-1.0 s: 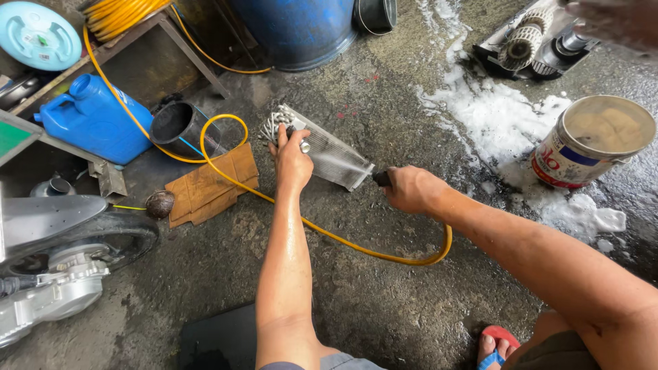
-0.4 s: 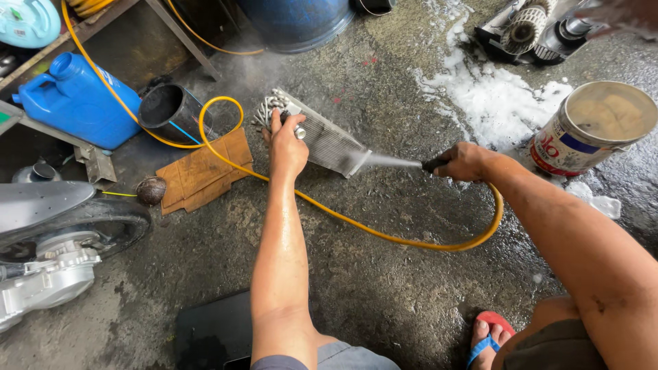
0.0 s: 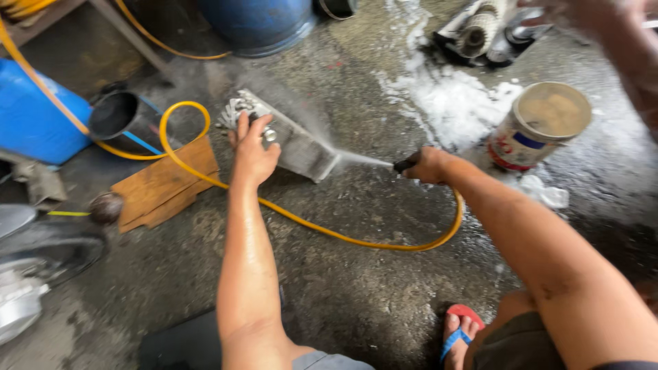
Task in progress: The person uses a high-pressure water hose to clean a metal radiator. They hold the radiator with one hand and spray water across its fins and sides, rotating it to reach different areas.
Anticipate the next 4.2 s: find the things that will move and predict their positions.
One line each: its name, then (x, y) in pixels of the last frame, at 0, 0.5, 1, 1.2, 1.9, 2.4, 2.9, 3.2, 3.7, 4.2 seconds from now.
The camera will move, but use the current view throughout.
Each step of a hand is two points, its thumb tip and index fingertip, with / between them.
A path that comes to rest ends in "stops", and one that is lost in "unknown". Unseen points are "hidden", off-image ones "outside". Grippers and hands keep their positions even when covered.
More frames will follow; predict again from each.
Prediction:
finned metal radiator: (282, 139) (285, 139) (275, 144) (273, 145) (278, 143) (282, 139) (277, 140) (271, 144) (266, 149) (271, 143)
yellow hose with black spray nozzle: (405, 164) (381, 156) (366, 160) (365, 166) (346, 169) (379, 172) (379, 166) (380, 164) (371, 158) (376, 164)
left hand: (277, 146)/(271, 117) (274, 126)/(263, 110) (265, 143)/(253, 117) (260, 143)/(246, 116) (266, 150)/(265, 117) (276, 146)/(277, 113) (268, 143)/(264, 110) (261, 144)/(248, 116) (249, 154)/(236, 126) (262, 148)/(253, 116)
right hand: (404, 176)/(407, 169) (383, 170)/(380, 168) (374, 171)/(376, 162) (368, 174)/(371, 172) (360, 184)/(357, 180) (380, 180)/(385, 180) (378, 176)/(383, 176) (380, 174)/(387, 176) (371, 165)/(380, 168) (379, 172)/(382, 174)

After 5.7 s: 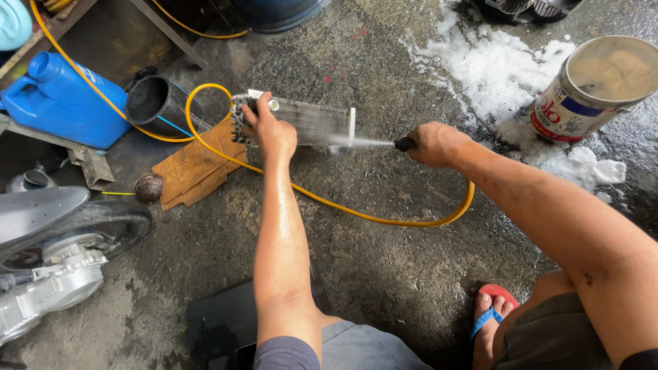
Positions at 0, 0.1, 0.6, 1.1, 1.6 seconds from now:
yellow hose with black spray nozzle: (406, 144) (404, 137) (368, 128) (367, 128) (348, 127)
right hand: (408, 148)/(416, 155) (405, 146)/(412, 150) (375, 143)/(380, 139) (371, 141)/(374, 133) (352, 143)/(357, 128)

